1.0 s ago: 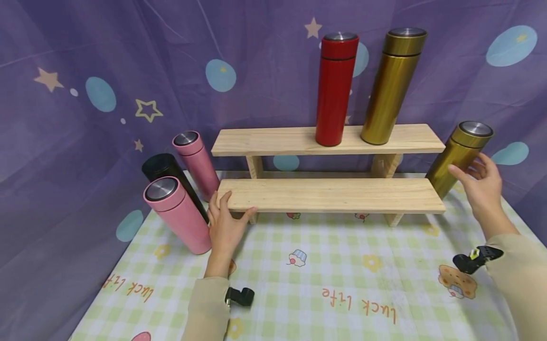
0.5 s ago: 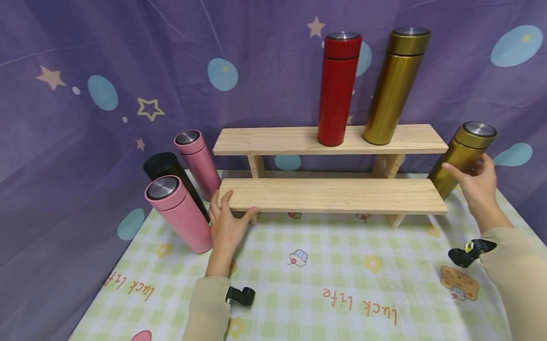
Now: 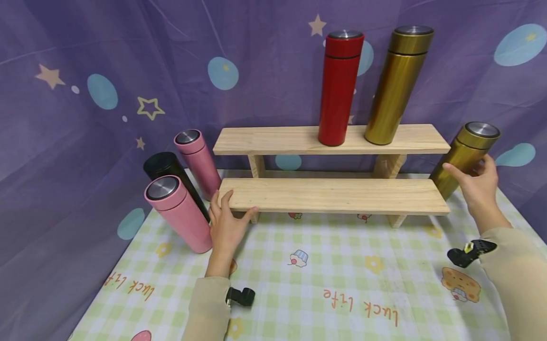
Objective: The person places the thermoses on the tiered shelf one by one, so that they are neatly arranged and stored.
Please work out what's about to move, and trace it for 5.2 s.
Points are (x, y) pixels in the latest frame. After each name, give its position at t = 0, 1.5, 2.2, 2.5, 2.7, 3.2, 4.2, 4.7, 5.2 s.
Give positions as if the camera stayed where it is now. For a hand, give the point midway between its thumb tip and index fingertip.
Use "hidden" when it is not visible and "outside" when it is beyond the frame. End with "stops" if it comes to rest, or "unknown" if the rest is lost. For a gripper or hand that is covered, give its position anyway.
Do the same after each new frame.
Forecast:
gold thermos: (463, 159) (479, 169) (491, 164) (495, 158) (497, 155) (494, 152) (449, 156) (425, 154) (402, 153)
right hand: (453, 157) (472, 165) (485, 161) (493, 157) (494, 155) (490, 151) (443, 154) (419, 153) (396, 151)

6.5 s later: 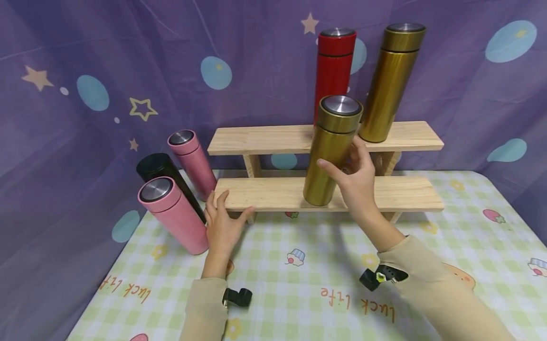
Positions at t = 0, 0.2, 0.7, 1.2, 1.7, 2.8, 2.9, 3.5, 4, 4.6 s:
gold thermos: (330, 152) (321, 151) (303, 148) (292, 131) (288, 110) (274, 89) stops
right hand: (325, 146) (314, 146) (298, 142) (287, 125) (284, 101) (269, 80) (269, 81) (270, 82) (267, 81) (274, 85)

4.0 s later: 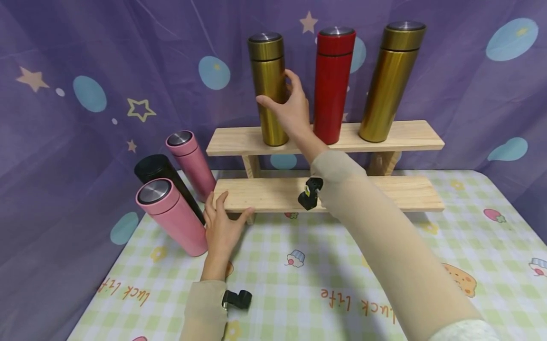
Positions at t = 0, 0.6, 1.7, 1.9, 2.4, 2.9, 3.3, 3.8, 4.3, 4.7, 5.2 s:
right hand: (265, 81) (273, 85) (341, 143) (356, 151) (390, 173) (415, 184) (430, 186) (441, 190) (434, 194) (424, 194) (420, 195)

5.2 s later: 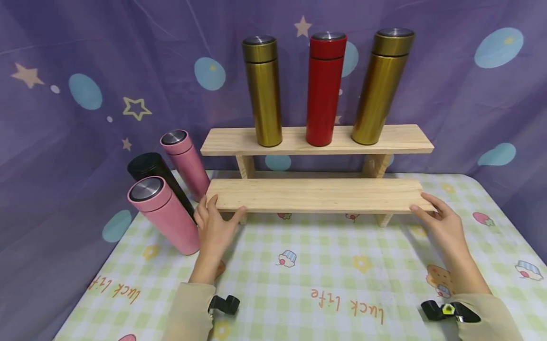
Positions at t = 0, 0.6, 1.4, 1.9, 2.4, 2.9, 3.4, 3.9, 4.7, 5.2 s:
pink thermos: (166, 216) (166, 216) (166, 216) (166, 216) (166, 216) (167, 216) (168, 216) (177, 218) (205, 210) (231, 208)
left hand: (224, 201) (220, 210) (168, 244) (153, 237) (155, 226) (161, 220) (160, 219) (169, 221) (199, 214) (224, 211)

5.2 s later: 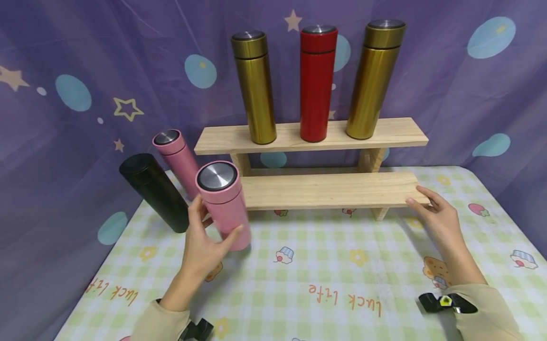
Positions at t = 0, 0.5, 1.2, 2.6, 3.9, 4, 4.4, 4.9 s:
pink thermos: (226, 207) (253, 207) (291, 205) (350, 175) (369, 151) (369, 149) (372, 150) (375, 149)
left hand: (218, 210) (244, 209) (282, 206) (342, 178) (360, 150) (360, 149) (362, 149) (365, 147)

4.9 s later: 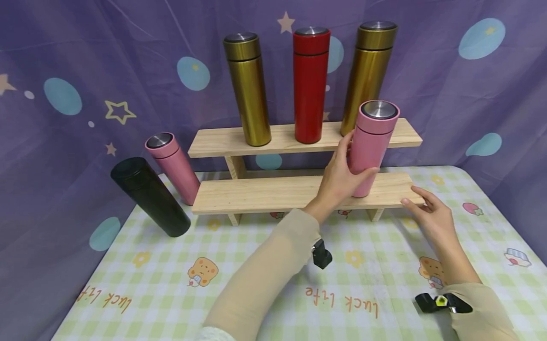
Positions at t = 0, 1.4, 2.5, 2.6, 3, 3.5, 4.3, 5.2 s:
left hand: (360, 148) (312, 162) (259, 192) (253, 194) (231, 202) (203, 212) (157, 219) (140, 208)

